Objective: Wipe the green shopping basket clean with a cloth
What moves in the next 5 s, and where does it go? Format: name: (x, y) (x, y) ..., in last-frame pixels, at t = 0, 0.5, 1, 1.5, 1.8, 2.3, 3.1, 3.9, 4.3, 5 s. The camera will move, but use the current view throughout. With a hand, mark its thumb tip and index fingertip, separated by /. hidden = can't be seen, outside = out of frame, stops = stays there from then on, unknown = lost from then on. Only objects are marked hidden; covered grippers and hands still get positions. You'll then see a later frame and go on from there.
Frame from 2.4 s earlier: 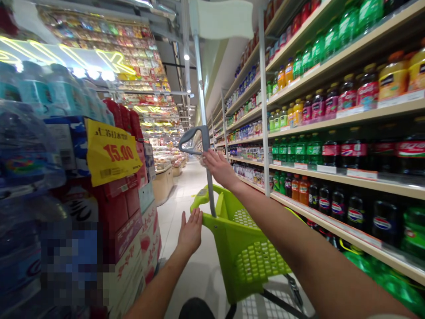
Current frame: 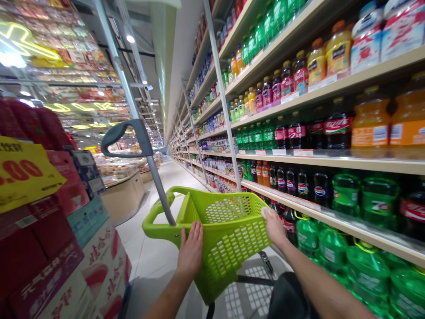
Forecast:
small white cloth: (265, 213) (235, 225) (233, 219) (248, 224) (251, 218) (272, 224) (222, 221) (194, 235) (176, 236) (158, 218)
left hand: (196, 247)/(202, 226) (197, 248)/(201, 227) (211, 258)/(218, 237) (229, 255)/(232, 235) (236, 245)/(239, 227) (234, 245)/(238, 228) (198, 257)/(206, 235) (169, 265)/(176, 238) (154, 267)/(161, 237) (148, 254)/(156, 225)
right hand: (264, 218)/(256, 208) (243, 235)/(234, 224) (242, 234)/(232, 223) (256, 241)/(246, 231) (260, 235)/(251, 224) (279, 235)/(270, 227) (234, 237)/(222, 226) (206, 246)/(193, 237) (188, 246)/(173, 237) (165, 226)/(154, 222)

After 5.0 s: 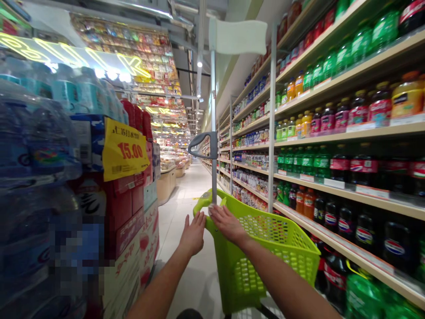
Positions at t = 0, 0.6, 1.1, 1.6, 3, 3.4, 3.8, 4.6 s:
green shopping basket cart with flag pole: (256, 246) (255, 249) (257, 248) (258, 247) (261, 243) (259, 244) (251, 232) (235, 234)
small white cloth: (211, 211) (210, 211) (224, 222) (226, 222) (242, 225) (244, 227) (242, 224) (258, 219)
left hand: (198, 239)/(205, 217) (200, 242)/(206, 219) (200, 243)/(207, 219) (205, 245)/(211, 219) (213, 239)/(218, 217) (215, 226)/(215, 223) (229, 228)/(226, 224) (225, 234)/(225, 211)
right hand: (216, 220)/(207, 213) (214, 216)/(204, 213) (228, 236)/(220, 224) (232, 232)/(225, 219) (252, 243)/(244, 224) (252, 243)/(242, 227) (245, 234)/(240, 220) (263, 227)/(251, 217)

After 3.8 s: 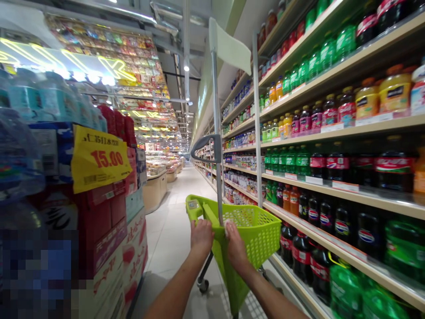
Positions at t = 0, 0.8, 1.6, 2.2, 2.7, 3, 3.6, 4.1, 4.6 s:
green shopping basket cart with flag pole: (236, 235) (219, 238) (211, 239) (216, 240) (216, 242) (222, 243) (224, 243) (224, 244) (227, 245)
small white cloth: (228, 227) (241, 221) (246, 215) (228, 222) (224, 218) (197, 221) (210, 219) (219, 219) (218, 219)
left hand: (213, 232)/(211, 229) (209, 238)/(210, 215) (211, 246)/(216, 218) (229, 227)/(230, 217) (225, 231)/(234, 220) (196, 226)/(203, 216) (208, 229)/(217, 218) (218, 226)/(225, 217) (218, 225)/(224, 217)
right hand: (231, 237)/(226, 223) (247, 228)/(235, 220) (247, 222)/(240, 212) (231, 235)/(229, 216) (236, 229)/(229, 224) (245, 226)/(238, 226) (250, 226)/(243, 226) (250, 226)/(242, 221) (254, 218)/(252, 209)

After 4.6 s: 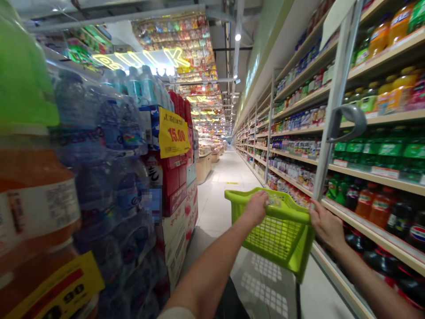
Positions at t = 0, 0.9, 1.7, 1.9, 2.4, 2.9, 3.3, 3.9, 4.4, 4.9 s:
green shopping basket cart with flag pole: (272, 226) (279, 222) (278, 221) (277, 220) (277, 221) (277, 222) (276, 222) (277, 222) stops
small white cloth: (265, 199) (277, 202) (281, 202) (255, 192) (266, 197) (282, 202) (259, 192) (288, 202) (277, 197) (269, 197)
left hand: (265, 205)/(272, 199) (276, 208)/(285, 201) (274, 213)/(285, 208) (258, 204)/(266, 197) (260, 206)/(270, 198) (274, 211)/(287, 203) (259, 203)/(267, 195) (279, 213)/(292, 207) (273, 210)/(284, 202) (264, 207)/(274, 198)
right hand: (311, 209)/(308, 199) (339, 209)/(335, 198) (308, 203)/(301, 196) (309, 207)/(299, 200) (308, 212)/(299, 208) (307, 216)/(298, 211) (308, 216)/(299, 208) (308, 218)/(300, 208) unknown

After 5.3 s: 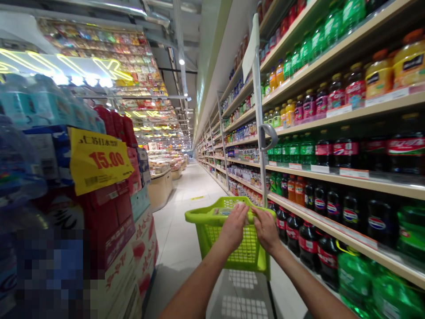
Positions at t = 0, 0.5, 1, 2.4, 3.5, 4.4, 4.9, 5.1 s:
small white cloth: (243, 208) (231, 213) (239, 212) (242, 209) (255, 207) (252, 210) (270, 207) (254, 207)
left hand: (238, 222)/(247, 207) (214, 223)/(213, 208) (216, 221)/(215, 209) (221, 220)/(220, 209) (225, 222)/(222, 211) (221, 226)/(216, 211) (224, 228)/(217, 223) (236, 232)/(233, 218)
right hand: (256, 218)/(250, 208) (233, 219)/(228, 213) (240, 217)/(235, 213) (244, 216)/(237, 211) (257, 216)/(250, 209) (253, 221)/(247, 214) (268, 211)/(262, 205) (257, 211)/(250, 206)

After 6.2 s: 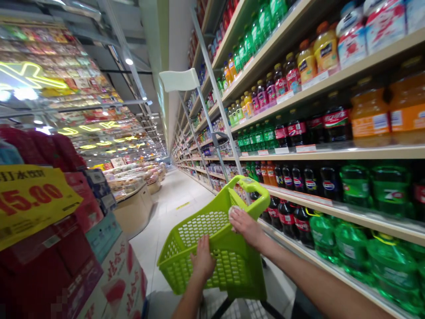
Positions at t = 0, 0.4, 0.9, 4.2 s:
green shopping basket cart with flag pole: (216, 244) (221, 242) (225, 240) (229, 242)
small white cloth: (233, 214) (225, 227) (217, 236) (258, 203)
left hand: (208, 259)/(207, 235) (204, 275)/(207, 243) (187, 287)/(185, 259) (186, 296)/(185, 261)
right hand: (238, 220)/(231, 218) (227, 233)/(223, 230) (220, 243)/(213, 239) (265, 210)/(257, 199)

